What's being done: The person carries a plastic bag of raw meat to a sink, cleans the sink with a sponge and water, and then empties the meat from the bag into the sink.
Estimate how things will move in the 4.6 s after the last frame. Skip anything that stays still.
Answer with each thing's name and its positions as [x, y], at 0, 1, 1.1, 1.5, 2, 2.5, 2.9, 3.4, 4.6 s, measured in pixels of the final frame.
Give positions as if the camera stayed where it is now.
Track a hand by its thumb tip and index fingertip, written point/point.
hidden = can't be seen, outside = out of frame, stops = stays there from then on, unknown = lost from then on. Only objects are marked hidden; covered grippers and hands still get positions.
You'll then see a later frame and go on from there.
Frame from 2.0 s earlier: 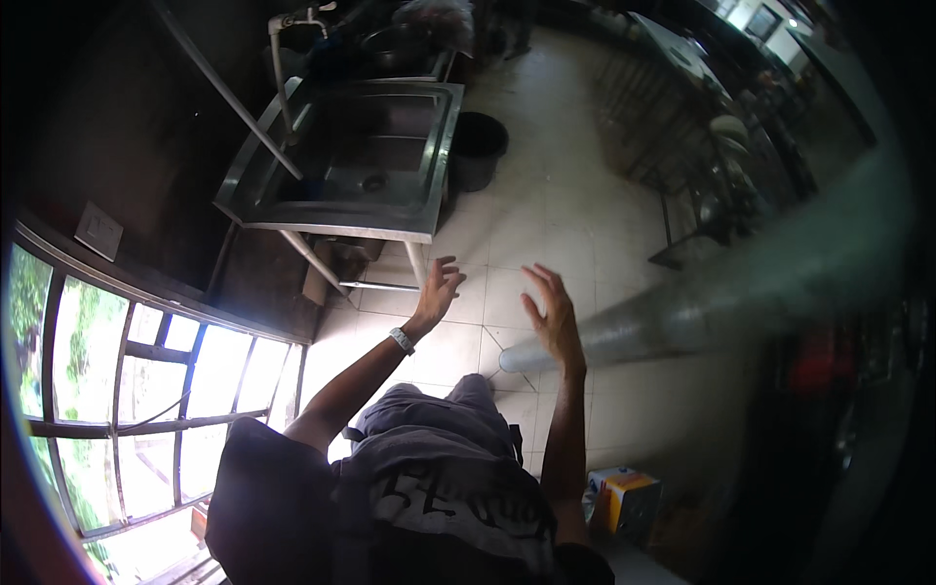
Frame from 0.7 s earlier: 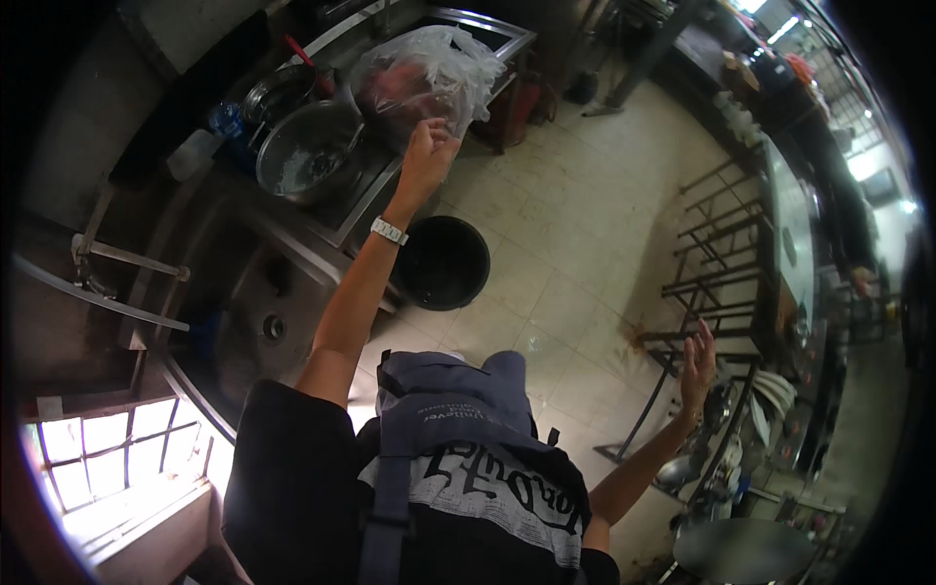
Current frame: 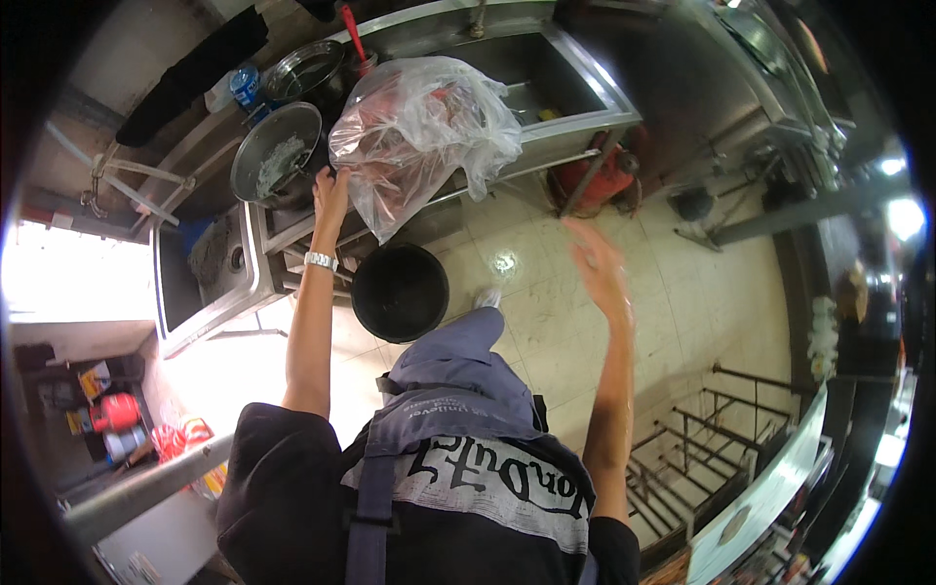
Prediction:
clear plastic bag: [421, 135] [426, 118] [433, 110] [425, 129] [425, 129] [425, 129] [428, 136] [400, 134] [483, 73]
red plastic bag: [398, 135] [405, 126] [405, 126] [405, 126] [405, 126] [405, 126] [405, 126] [392, 152] [487, 50]
yellow sponge: [548, 114] [548, 114] [545, 112] [532, 106] [516, 98] [502, 92] [386, 54] hidden [378, 87]
left hand: [348, 166]/[328, 165] [314, 128]/[321, 132] [331, 120]/[337, 127] [335, 176]/[331, 189] [374, 245]/[374, 255] [358, 231]/[361, 238] [356, 219]/[357, 238] [353, 237]/[360, 233] [398, 24]/[406, 21]
right hand: [577, 247]/[574, 225] [530, 89]/[521, 88] [537, 73]/[531, 77] [544, 131]/[541, 124] [547, 139]/[547, 132] [498, 75]/[498, 78] [424, 26]/[415, 33] [390, 146]/[370, 130] [510, 37]/[505, 36]

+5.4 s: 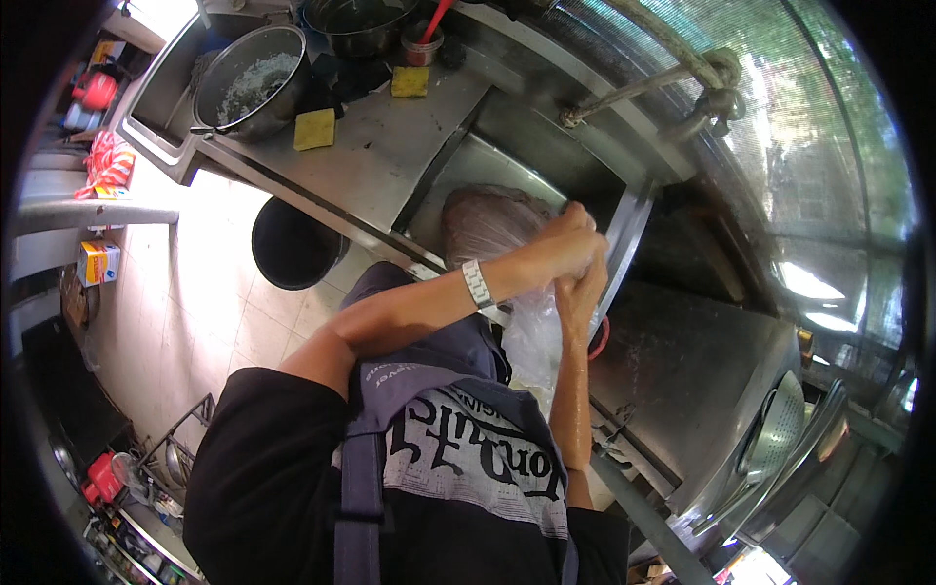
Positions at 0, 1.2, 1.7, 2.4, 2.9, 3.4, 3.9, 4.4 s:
clear plastic bag: [515, 266] [517, 276] [520, 269] [546, 198] [573, 146] [354, 69] [294, 166] [289, 135]
red plastic bag: [494, 231] [505, 247] [504, 251] [509, 233] [501, 231] stops
left hand: [603, 240]/[591, 234] [510, 179]/[498, 181] [512, 175]/[502, 182] [549, 69]/[531, 94] unknown
right hand: [557, 257]/[579, 237] [559, 314]/[574, 341] [576, 325]/[586, 340] [614, 277]/[627, 285] [715, 264]/[729, 266] [438, 160]/[432, 125] [334, 175]/[354, 133] [268, 141]/[265, 121]

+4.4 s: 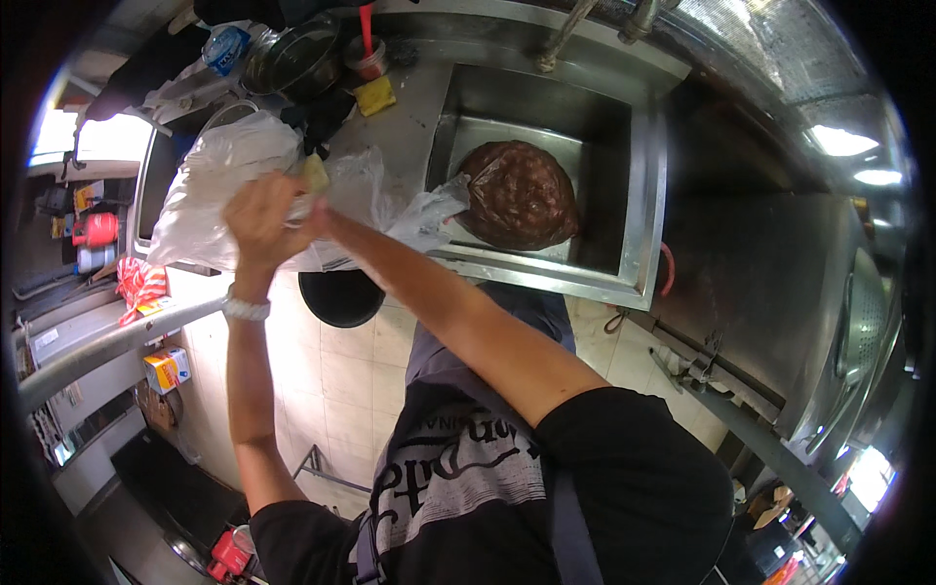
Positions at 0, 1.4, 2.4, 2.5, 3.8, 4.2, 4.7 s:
clear plastic bag: [278, 197] [326, 181] stops
red plastic bag: [516, 195] [512, 192] [521, 204] [519, 204] [520, 200] [533, 174] [533, 159]
pile of small brown meat pieces: [516, 195] [516, 195] [517, 205] [515, 204] [516, 195] [530, 173] [525, 157]
left hand: [310, 195]/[296, 189] [527, 190]/[532, 177] [496, 214]/[489, 209] [489, 219]/[482, 214] [519, 224]/[506, 225] [535, 123]/[526, 124] [532, 125]/[520, 138]
right hand: [266, 209]/[256, 193] [543, 177]/[539, 186] [536, 218]/[535, 210] [542, 213]/[541, 205] [538, 252]/[552, 239] [524, 246]/[560, 212] [515, 204]/[554, 180]

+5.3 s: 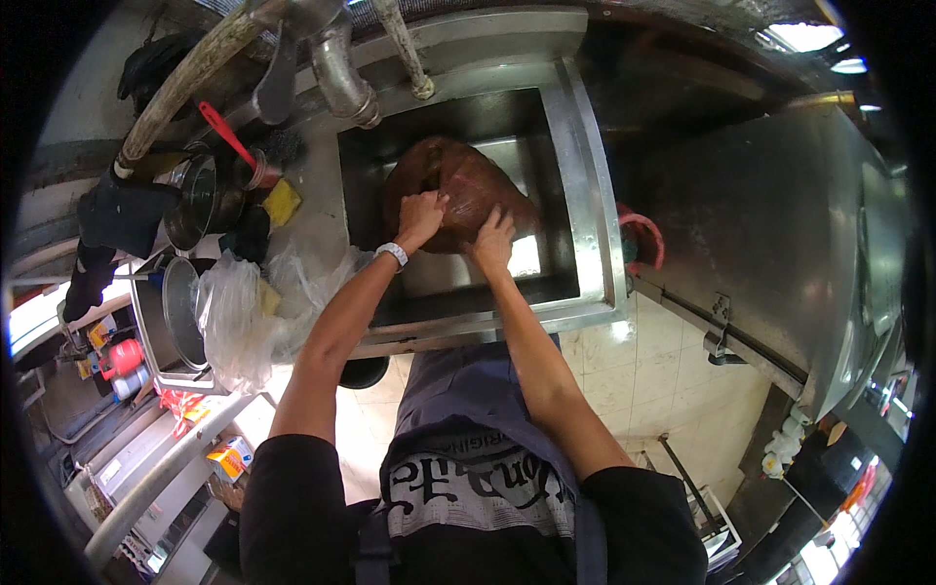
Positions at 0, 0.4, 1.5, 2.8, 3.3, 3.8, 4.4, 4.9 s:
red plastic bag: [458, 195] [454, 212] [440, 205] [450, 209] [446, 208] [455, 250] [471, 229] [464, 217]
pile of small brown meat pieces: [450, 187] [446, 204] [444, 203] [453, 204] [452, 201] [451, 216] [479, 198] [486, 186]
left hand: [448, 198]/[440, 210] [446, 154]/[434, 174] [470, 251]/[462, 235] [439, 259]/[451, 243] [466, 252]/[465, 253] [400, 215]/[402, 216] [492, 236]/[493, 220] [482, 237]/[474, 244]
right hand: [468, 240]/[501, 210] [517, 204]/[510, 204] [484, 228]/[482, 223] [476, 256]/[480, 251] [489, 248]/[494, 248] [513, 239]/[520, 232] [525, 229]/[531, 225] [494, 246]/[509, 233]

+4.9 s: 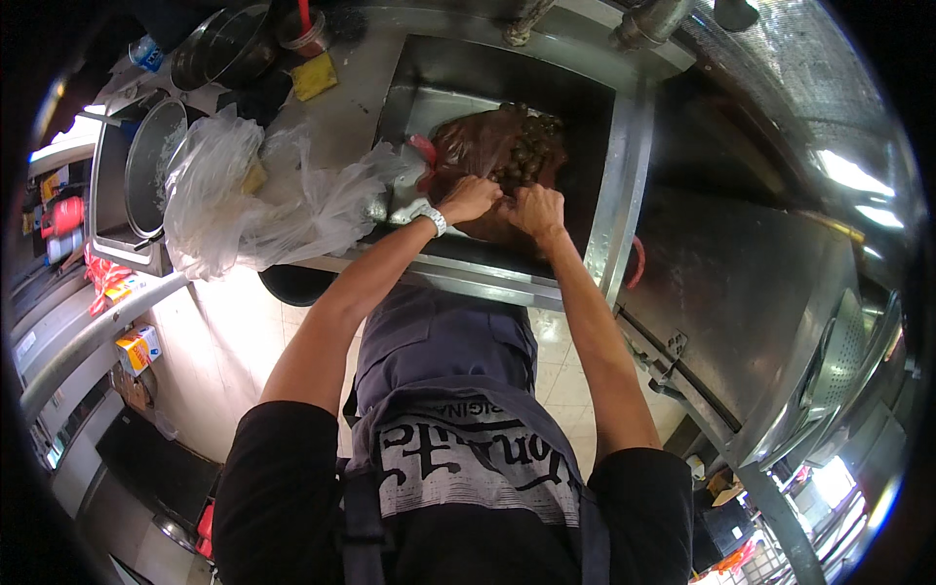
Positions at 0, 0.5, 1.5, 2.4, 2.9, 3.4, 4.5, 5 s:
red plastic bag: [490, 168] [491, 174] [486, 165] [488, 168] [509, 168] [491, 157] [491, 154] [467, 161]
left hand: [500, 194]/[488, 198] [497, 200]/[502, 184] [486, 217]/[495, 196] [484, 224]/[486, 208] [451, 182]/[441, 182] [456, 156]/[444, 153] [463, 155]/[450, 153] [482, 90]/[461, 90]
right hand: [507, 207]/[524, 201] [532, 201]/[541, 202] [512, 218]/[522, 218] [552, 211]/[558, 214] [600, 179]/[600, 186] [518, 225]/[530, 211] [474, 179]/[477, 178] [471, 157]/[494, 148]

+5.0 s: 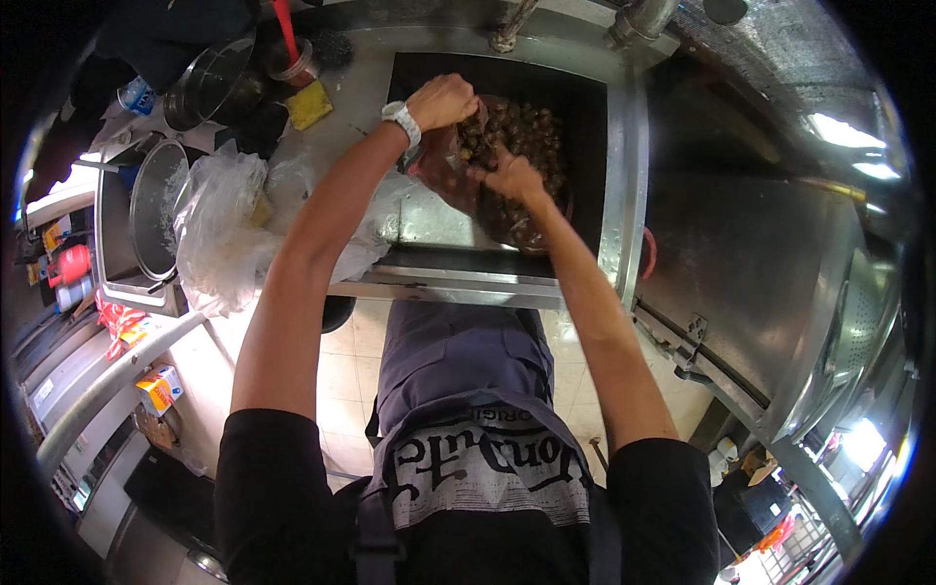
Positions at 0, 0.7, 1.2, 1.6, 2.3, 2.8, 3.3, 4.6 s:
red plastic bag: [471, 173] [464, 156] [452, 156] [488, 177] [527, 195] [576, 168] [578, 180] [564, 186]
pile of small brown meat pieces: [516, 154] [510, 159] [513, 162] [515, 152] [467, 210] [516, 272] stops
left hand: [477, 101]/[456, 103] [443, 116]/[436, 128] [442, 105]/[441, 122] [470, 105]/[472, 122] [489, 147]/[509, 145] [499, 62]/[530, 68] [490, 116]/[501, 132] [506, 134]/[513, 126]
right hand: [474, 168]/[495, 156] [426, 135]/[436, 138] [451, 141]/[451, 143] [514, 159]/[511, 167] [562, 154]/[564, 162] [706, 104]/[718, 127] [698, 141]/[688, 138] [607, 152]/[609, 142]

